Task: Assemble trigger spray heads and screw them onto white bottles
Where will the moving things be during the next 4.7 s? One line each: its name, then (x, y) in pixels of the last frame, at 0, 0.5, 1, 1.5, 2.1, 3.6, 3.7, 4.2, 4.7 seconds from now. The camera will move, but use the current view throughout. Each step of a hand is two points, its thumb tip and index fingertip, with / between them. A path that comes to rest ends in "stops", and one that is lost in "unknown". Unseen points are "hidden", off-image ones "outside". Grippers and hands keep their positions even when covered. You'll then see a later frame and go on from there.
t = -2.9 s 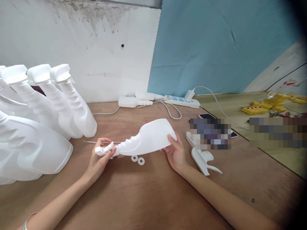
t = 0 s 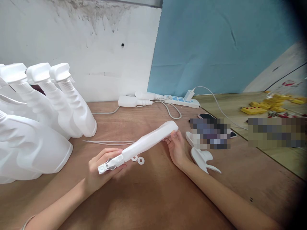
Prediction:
white trigger spray head: (110, 165) (111, 168) (108, 157) (115, 169) (114, 167) (115, 176) (115, 175) (112, 167) (112, 162)
left hand: (121, 164)/(122, 152) (122, 163)/(123, 153) (121, 157)/(121, 147) (121, 165)/(125, 151) (126, 168)/(128, 149) (122, 180)/(126, 150) (122, 177)/(127, 151) (118, 165)/(125, 149) (119, 158)/(124, 149)
right hand: (173, 131)/(170, 133) (172, 131)/(171, 135) (170, 132)/(171, 134) (179, 131)/(173, 134) (181, 134)/(174, 131) (177, 130)/(171, 131) stops

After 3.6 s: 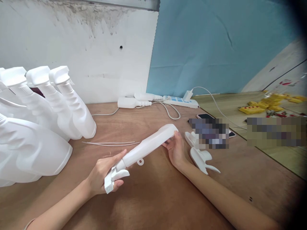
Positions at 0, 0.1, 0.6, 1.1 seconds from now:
white trigger spray head: (114, 177) (114, 176) (111, 168) (111, 163)
left hand: (122, 181)/(126, 151) (121, 178)/(126, 152) (118, 166)/(124, 151) (119, 160)/(123, 150)

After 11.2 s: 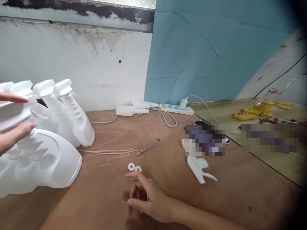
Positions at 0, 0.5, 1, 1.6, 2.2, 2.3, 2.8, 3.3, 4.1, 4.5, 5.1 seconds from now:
white trigger spray head: (189, 147) (189, 147) (179, 144) (147, 160) (134, 172) (133, 175) (132, 166) (132, 167) (130, 171) stops
right hand: (129, 205)/(126, 180) (159, 148)/(160, 140) (178, 150)/(170, 140) (151, 165)/(143, 155) (134, 178)/(130, 166) (130, 180)/(126, 169) (131, 172)/(130, 164) (131, 175)/(129, 166) (131, 184)/(126, 172) (132, 183)/(125, 172) (132, 182)/(128, 180)

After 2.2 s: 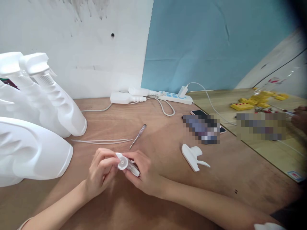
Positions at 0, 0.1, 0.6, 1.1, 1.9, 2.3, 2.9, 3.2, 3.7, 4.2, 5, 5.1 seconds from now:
white trigger spray head: (127, 164) (126, 167) (125, 157) (125, 159) (123, 163) stops
left hand: (114, 162)/(119, 162) (114, 162)/(119, 161) (119, 162)/(125, 157) (122, 162)/(121, 156) (124, 166)/(121, 164) (125, 167)/(121, 167) (124, 166)/(121, 167) (124, 166)/(121, 168) (124, 166)/(122, 164) (124, 164)/(119, 166) (124, 163)/(120, 163) (124, 162)/(121, 162)
right hand: (127, 168)/(123, 157) (124, 171)/(119, 159) (125, 162)/(124, 154) (125, 165)/(123, 156) (125, 173)/(119, 163) (125, 173)/(119, 163) (126, 172)/(121, 170) (126, 172)/(122, 170) (126, 169)/(121, 167) (125, 170)/(121, 167) (124, 171)/(124, 158) (124, 171)/(124, 158)

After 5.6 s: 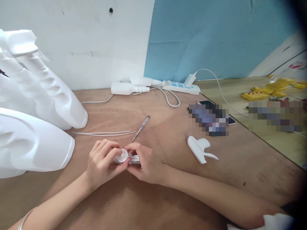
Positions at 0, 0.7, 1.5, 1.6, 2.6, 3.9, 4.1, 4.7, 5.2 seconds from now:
thin white dip tube: (106, 135) (106, 135) (106, 135) (106, 135) (120, 139) (126, 136) (121, 114) (77, 105) (79, 107)
left hand: (126, 156)/(121, 156) (126, 155)/(123, 156) (115, 153)/(121, 152) (112, 146)/(119, 145) (112, 142)/(121, 140) (102, 141)/(104, 147) (111, 140)/(111, 139) (114, 143)/(110, 138) (115, 146)/(113, 143)

